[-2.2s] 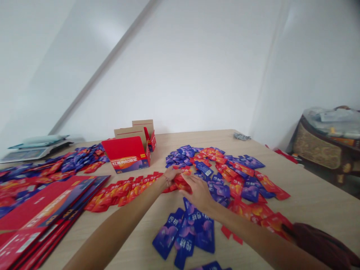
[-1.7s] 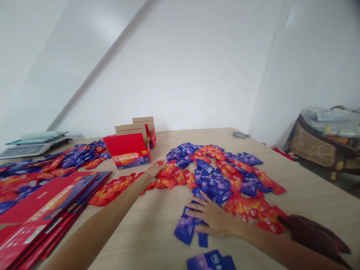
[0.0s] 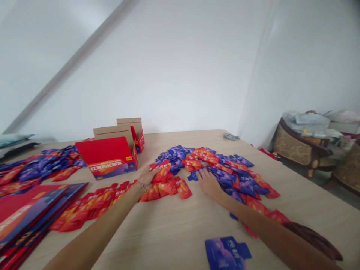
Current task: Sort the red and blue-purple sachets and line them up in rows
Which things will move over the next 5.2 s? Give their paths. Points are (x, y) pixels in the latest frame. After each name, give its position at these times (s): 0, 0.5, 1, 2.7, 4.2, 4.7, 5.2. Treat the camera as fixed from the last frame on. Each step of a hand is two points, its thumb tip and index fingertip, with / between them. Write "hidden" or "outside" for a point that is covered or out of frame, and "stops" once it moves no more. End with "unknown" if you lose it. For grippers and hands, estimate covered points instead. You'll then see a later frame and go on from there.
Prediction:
bunch of blue-purple sachets: (206, 175) (216, 169) hidden hidden hidden hidden hidden
bunch of red sachets: (161, 173) (158, 171) (147, 172) (142, 194) (193, 180) (190, 184) (189, 185)
pile of mixed red and blue sachets: (228, 173) (236, 171) (238, 163) (243, 167) stops
red sachet: (184, 189) (184, 189) (184, 189) hidden (196, 185) (202, 184) (207, 182)
left hand: (164, 167)/(159, 163) (160, 166)/(155, 163) (149, 166)/(145, 161) (145, 184)/(139, 177) (184, 175)/(184, 170) (180, 194)/(183, 180) (187, 196)/(186, 185)
right hand: (203, 181)/(198, 175) (212, 175)/(208, 168) (203, 155)/(199, 154) unknown

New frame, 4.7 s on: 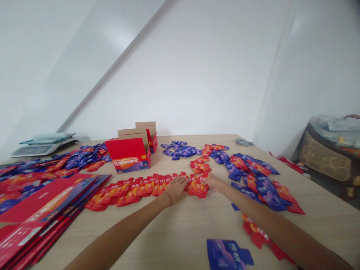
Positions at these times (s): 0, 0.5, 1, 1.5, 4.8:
bunch of red sachets: (196, 185) (195, 187) (193, 183) (190, 182) (187, 182)
red sachet: (208, 186) (213, 185) (202, 187) (199, 183) (204, 183)
left hand: (187, 193)/(191, 181) (193, 196)/(193, 186) (192, 192)/(192, 186) (197, 195)/(194, 188) (206, 211)/(208, 196)

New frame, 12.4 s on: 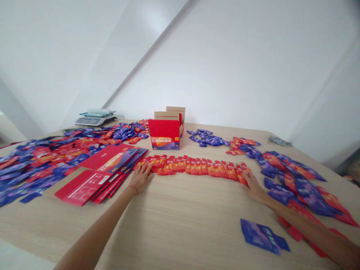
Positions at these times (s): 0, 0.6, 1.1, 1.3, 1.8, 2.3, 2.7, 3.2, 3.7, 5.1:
small cluster of red sachets: (239, 173) (238, 170) (241, 171) (238, 169) (240, 168) (248, 169) stops
left hand: (152, 174)/(151, 164) (154, 170)/(161, 162) (168, 175)/(172, 166) (169, 172)/(175, 165) (199, 213)/(209, 202) (196, 210)/(207, 199) (198, 208)/(209, 200) stops
right hand: (241, 183)/(242, 172) (241, 181)/(241, 170) (242, 181)/(248, 168) (242, 180)/(244, 168) (244, 178)/(244, 165) (314, 233)/(296, 195) (301, 223)/(281, 202) (303, 222)/(278, 206) (298, 222)/(279, 206) (314, 257)/outside

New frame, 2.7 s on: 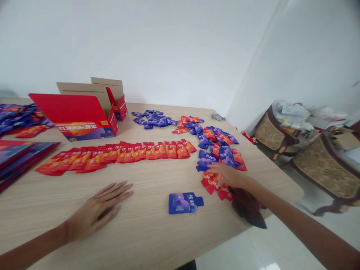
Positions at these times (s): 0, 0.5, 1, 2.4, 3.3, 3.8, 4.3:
small stack of red sachets: (215, 176) (215, 176) (215, 176) (215, 176) (210, 162) (192, 143) hidden
right hand: (216, 184)/(206, 172) (218, 183)/(204, 176) (215, 184)/(205, 175) (216, 210)/(223, 218) (210, 165)/(207, 160) (191, 137)/(193, 136) unknown

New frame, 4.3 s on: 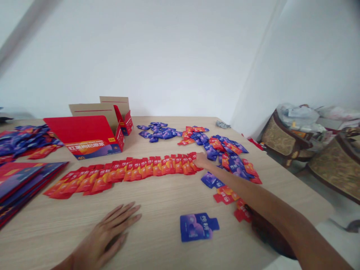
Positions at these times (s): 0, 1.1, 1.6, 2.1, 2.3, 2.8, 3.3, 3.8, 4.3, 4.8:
handful of red sachets: (232, 200) (243, 204) (227, 163) (202, 156) (199, 158) (202, 156) stops
small bunch of blue-purple sachets: (212, 180) (212, 180) (212, 180) (212, 180) (212, 180) (212, 179) (216, 184) (217, 184) (224, 193) (233, 196)

